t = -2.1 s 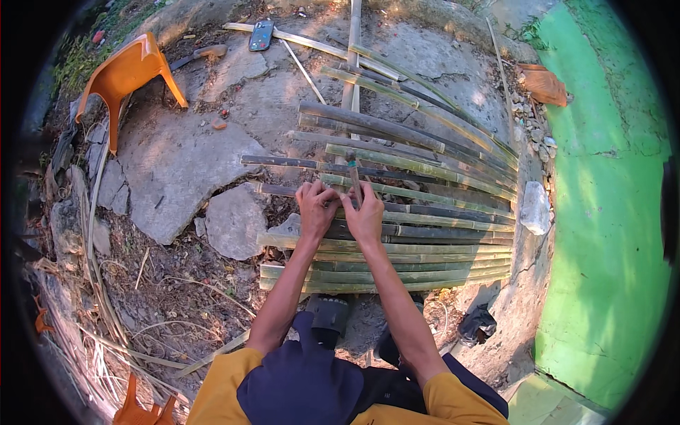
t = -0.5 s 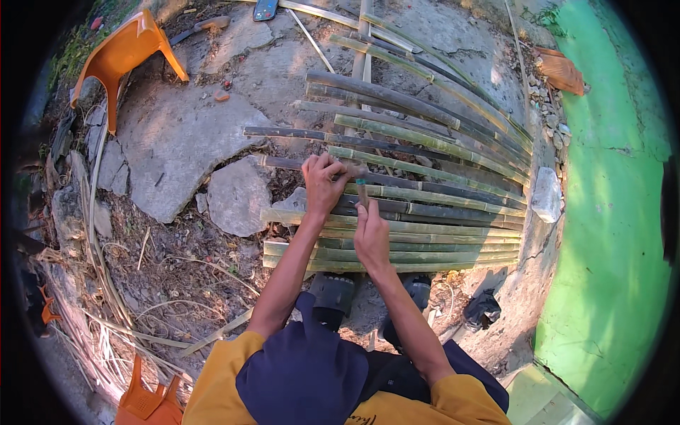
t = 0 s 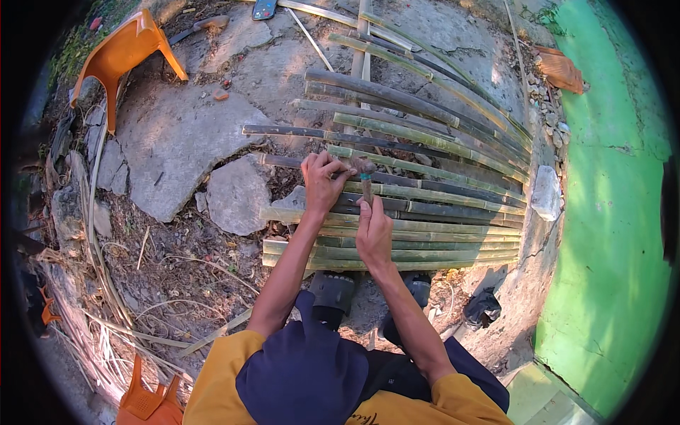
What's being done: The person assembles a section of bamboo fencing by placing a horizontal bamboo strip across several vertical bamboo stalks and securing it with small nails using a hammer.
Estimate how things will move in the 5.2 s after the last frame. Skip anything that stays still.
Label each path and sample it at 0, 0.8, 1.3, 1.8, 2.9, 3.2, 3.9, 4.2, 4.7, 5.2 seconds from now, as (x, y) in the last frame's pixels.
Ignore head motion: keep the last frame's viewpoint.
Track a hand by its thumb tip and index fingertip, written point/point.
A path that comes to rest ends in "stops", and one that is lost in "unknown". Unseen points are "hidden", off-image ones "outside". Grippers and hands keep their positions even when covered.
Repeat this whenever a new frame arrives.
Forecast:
left hand: (351, 170)/(344, 167) (355, 169)/(345, 167) (351, 170)/(343, 169) (355, 168)/(344, 166) (347, 198)/(315, 151) (349, 198)/(316, 150) (347, 197)/(314, 151) (348, 197)/(315, 148) (350, 198)/(316, 148) (355, 193)/(321, 145)
right hand: (363, 199)/(364, 200) (362, 201)/(365, 202) (362, 200)/(364, 201) (359, 201)/(363, 204) (361, 204)/(363, 199) (361, 203)/(363, 198) (358, 203)/(363, 203) (358, 205)/(363, 207) (367, 201)/(371, 203) (376, 199)/(378, 197)

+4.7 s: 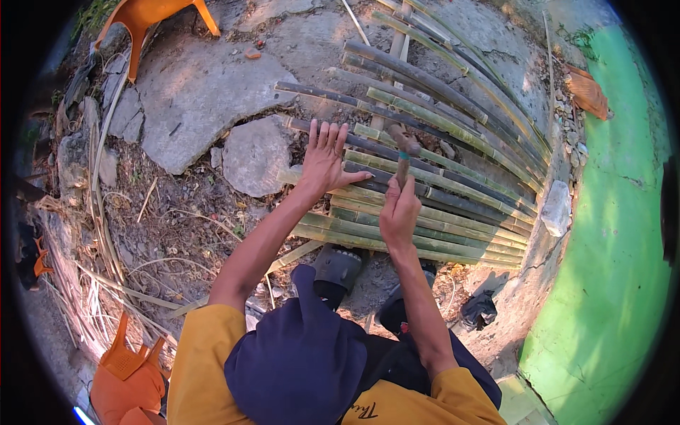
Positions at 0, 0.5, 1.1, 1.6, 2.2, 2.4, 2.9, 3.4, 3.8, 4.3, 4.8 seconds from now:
hammer with teal-trimmed handle: (402, 174) (402, 176) (429, 176) (402, 171) (422, 173) (421, 163) (401, 175) (423, 165) (410, 166) (423, 165) (435, 176)
right hand: (389, 179)/(392, 181) (398, 178)/(399, 178) (409, 174)/(410, 174) (405, 172)/(408, 170) (408, 174)/(411, 169) (409, 171)/(414, 164) (400, 171)/(403, 175) (403, 167)/(407, 167) (396, 168)/(400, 177) (407, 169)/(408, 170) (424, 173)/(422, 178)

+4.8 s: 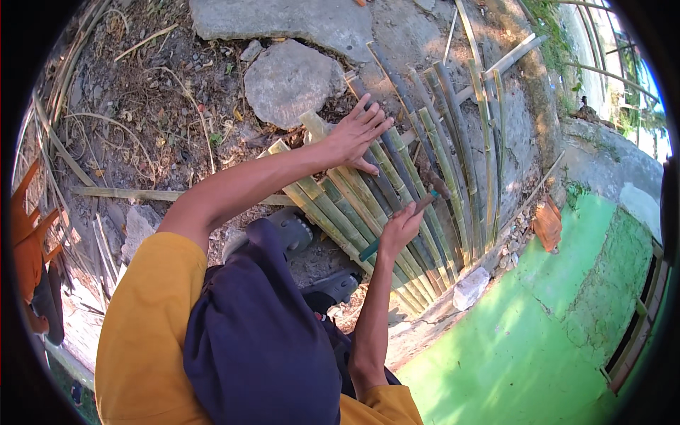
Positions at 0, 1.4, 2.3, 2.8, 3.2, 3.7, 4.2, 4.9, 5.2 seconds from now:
hammer with teal-trimmed handle: (419, 207) (409, 176) (423, 165) (405, 180) (401, 190) (398, 186) (417, 199) (399, 190) (401, 183)
left hand: (375, 167)/(391, 118) (381, 104)/(370, 102) (386, 109)/(363, 117) (389, 110)/(366, 117) (387, 108)/(365, 116) (383, 108)/(361, 115) stops
right hand: (412, 199)/(405, 201) (403, 184)/(403, 180) (414, 169)/(417, 170) (402, 186)/(404, 187) (396, 195)/(398, 196) (390, 187)/(393, 190) (401, 192)/(402, 195) stops

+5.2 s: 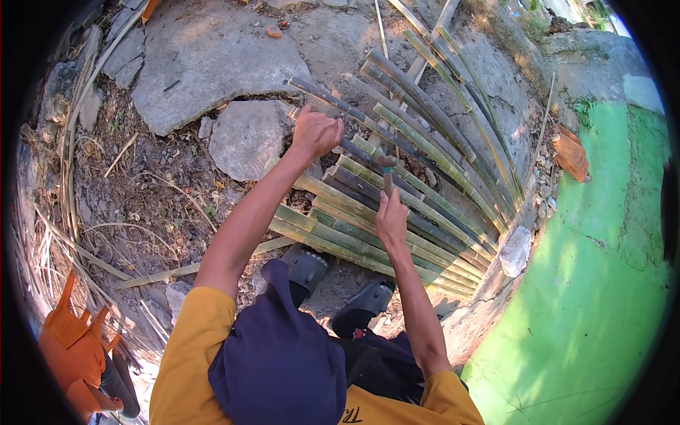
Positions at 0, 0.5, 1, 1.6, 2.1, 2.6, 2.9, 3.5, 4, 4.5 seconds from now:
hammer with teal-trimmed handle: (388, 185) (430, 204) (422, 221) (427, 222) (422, 219) (424, 224) (462, 286) (393, 320) stops
light green bamboo slat: (428, 190) (428, 190) (428, 190) (428, 190) (438, 194) (437, 203) (438, 198) (431, 197) (436, 198) (439, 198)
left hand: (343, 118)/(325, 133) (350, 122)/(333, 128) (370, 130)/(353, 126) (369, 141)/(339, 141) (363, 135)/(354, 123) (358, 141)/(354, 138) (353, 130)/(350, 127) (334, 118)/(330, 115) stops
right hand: (393, 191)/(394, 192) (421, 199)/(419, 203) (416, 220)/(413, 227) (417, 221)/(414, 227) (414, 219)/(410, 225) (416, 225)/(416, 230) (449, 283)/(455, 282) (404, 312)/(401, 313) (415, 319)/(417, 317) (420, 323)/(421, 322)

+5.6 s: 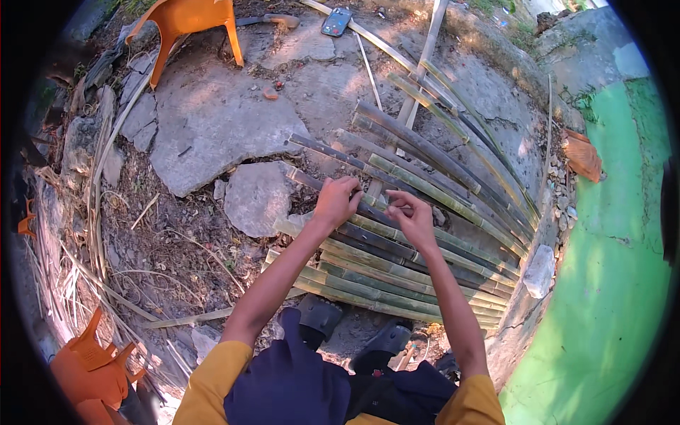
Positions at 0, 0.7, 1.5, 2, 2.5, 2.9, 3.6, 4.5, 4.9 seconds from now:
hammer with teal-trimmed handle: (413, 357) (413, 357) (413, 357) (413, 357) (413, 357) (413, 357) (486, 327) (387, 229) (387, 226)
light green bamboo slat: (444, 236) (437, 231) (441, 232) (455, 235) (465, 236) (467, 244) (451, 240) stops
left hand: (362, 191)/(358, 189) (359, 194)/(360, 190) (366, 205)/(369, 192) (366, 203)/(366, 195) (362, 199)/(359, 194) (364, 198)/(361, 193) (370, 202)/(364, 196) stops
right hand: (387, 215)/(388, 210) (376, 200)/(378, 198) (375, 203)/(376, 198) (372, 202)/(375, 198) (459, 304)/(459, 302) (404, 353)/(410, 352) (480, 326)/(474, 331) (381, 232)/(386, 223) (383, 230)/(386, 224)

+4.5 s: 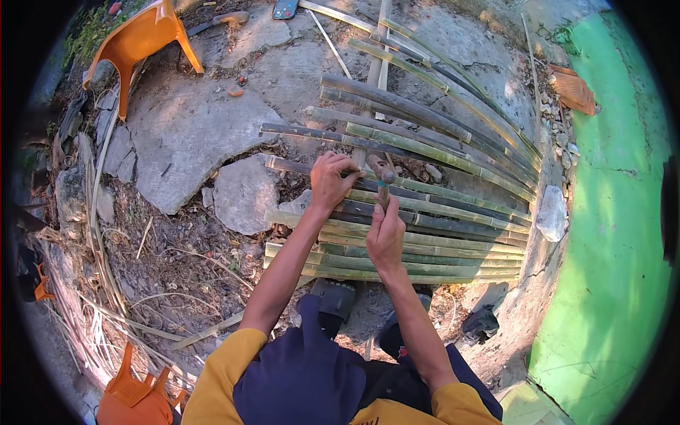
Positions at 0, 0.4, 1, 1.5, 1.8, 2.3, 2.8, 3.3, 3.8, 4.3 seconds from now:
hammer with teal-trimmed handle: (384, 197) (383, 194) (388, 198) (379, 192) (380, 192) (385, 193) (381, 193) (390, 191) (397, 198) (376, 198)
left hand: (360, 170)/(356, 167) (362, 170)/(356, 167) (362, 169)/(355, 167) (362, 171)/(355, 168) (364, 171)/(355, 168) (362, 169)/(354, 166) (365, 171)/(357, 168) (363, 172)/(354, 169) (361, 177)/(353, 161) (353, 219)/(335, 158)

